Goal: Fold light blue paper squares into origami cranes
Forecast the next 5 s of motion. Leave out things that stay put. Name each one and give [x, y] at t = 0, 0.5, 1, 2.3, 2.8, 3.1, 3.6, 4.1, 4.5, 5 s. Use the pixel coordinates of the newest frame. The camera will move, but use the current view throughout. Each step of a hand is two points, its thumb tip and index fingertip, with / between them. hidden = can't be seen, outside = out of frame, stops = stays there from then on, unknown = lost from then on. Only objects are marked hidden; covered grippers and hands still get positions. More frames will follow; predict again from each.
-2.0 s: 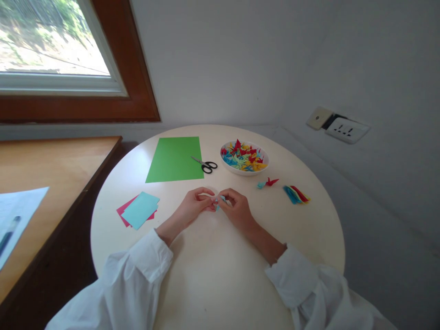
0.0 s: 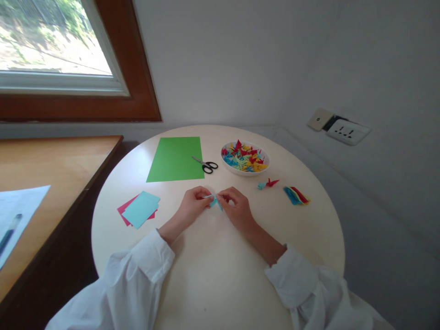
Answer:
right hand: [218, 196]/[218, 199] [219, 197]/[216, 197] [223, 196]/[218, 196] [217, 199]/[219, 199] [217, 199]/[220, 199] [218, 197]/[219, 198] [217, 198]/[220, 198] [217, 197]/[219, 197] [217, 197]/[220, 197] [220, 193]/[220, 187]

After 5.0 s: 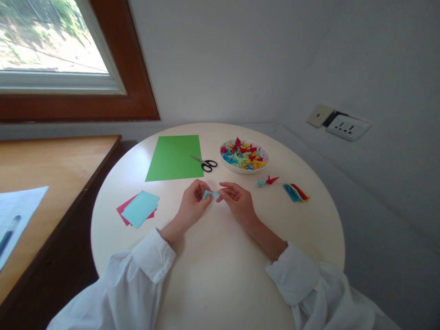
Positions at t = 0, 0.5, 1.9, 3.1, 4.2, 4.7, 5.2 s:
right hand: [220, 191]/[219, 185] [220, 191]/[220, 183] [220, 192]/[220, 189] [219, 195]/[216, 195] [219, 196]/[209, 194] [225, 189]/[223, 180] [226, 190]/[222, 183]

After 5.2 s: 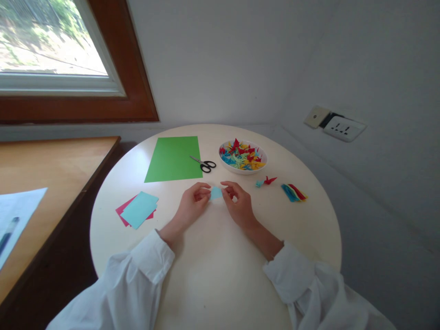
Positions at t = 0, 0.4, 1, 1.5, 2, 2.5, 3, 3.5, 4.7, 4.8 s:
left hand: [211, 196]/[211, 189] [208, 193]/[213, 189] [212, 193]/[212, 192] [212, 193]/[213, 196] [213, 193]/[211, 195] [214, 195]/[211, 199] [215, 195]/[210, 195] stops
right hand: [224, 190]/[221, 184] [226, 189]/[222, 184] [217, 194]/[218, 184] [214, 197]/[215, 196] [217, 194]/[216, 194] stops

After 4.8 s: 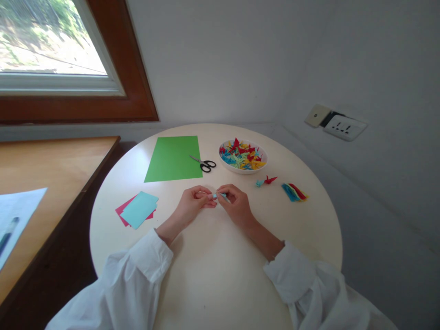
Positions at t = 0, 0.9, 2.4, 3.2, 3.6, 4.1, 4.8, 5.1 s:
left hand: [217, 195]/[211, 195] [215, 196]/[209, 194] [212, 194]/[211, 194] [210, 193]/[208, 196] [210, 193]/[208, 196] [209, 191]/[209, 188] [213, 195]/[215, 190] [213, 198]/[218, 190]

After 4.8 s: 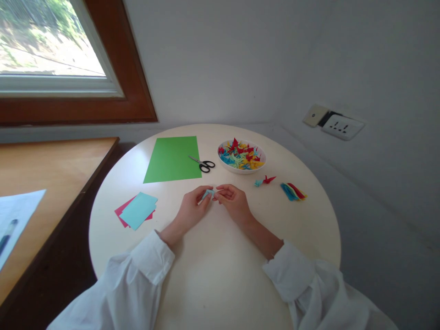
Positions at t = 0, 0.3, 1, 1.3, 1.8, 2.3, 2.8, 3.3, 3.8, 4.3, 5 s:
left hand: [212, 195]/[214, 190] [213, 198]/[217, 190] [209, 196]/[210, 184] [210, 193]/[207, 188] [210, 195]/[213, 193] [209, 196]/[213, 196] [213, 192]/[210, 190] [213, 196]/[210, 190] [211, 192]/[208, 187] [210, 190]/[208, 188] [207, 187]/[205, 188]
right hand: [214, 195]/[218, 190] [214, 193]/[219, 189] [213, 195]/[214, 193] [215, 195]/[212, 191] [218, 193]/[216, 194] [217, 196]/[216, 198] [217, 194]/[215, 196] [216, 195]/[216, 192] [219, 193]/[220, 188] stops

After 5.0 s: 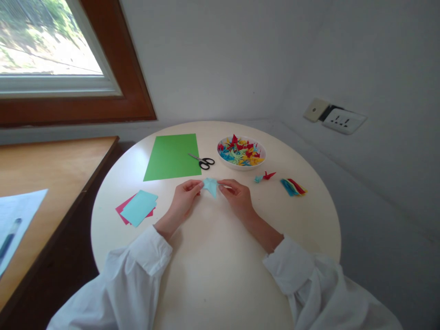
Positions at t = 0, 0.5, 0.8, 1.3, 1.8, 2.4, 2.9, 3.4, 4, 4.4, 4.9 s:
left hand: [206, 183]/[204, 185] [208, 187]/[208, 188] [208, 187]/[206, 189] [208, 188]/[208, 186] [206, 188]/[207, 189] [213, 191]/[213, 193] [213, 191]/[212, 193] [213, 190]/[213, 186] [214, 194]/[215, 193] [212, 191]/[211, 190] [212, 190]/[212, 188]
right hand: [219, 187]/[217, 183] [216, 190]/[214, 189] [217, 189]/[215, 189] [215, 191]/[214, 190] [218, 187]/[215, 190] [214, 192]/[215, 193] [215, 191]/[215, 192] [216, 189]/[218, 187] [216, 188]/[218, 188] [218, 188]/[213, 186] [219, 189]/[213, 185]

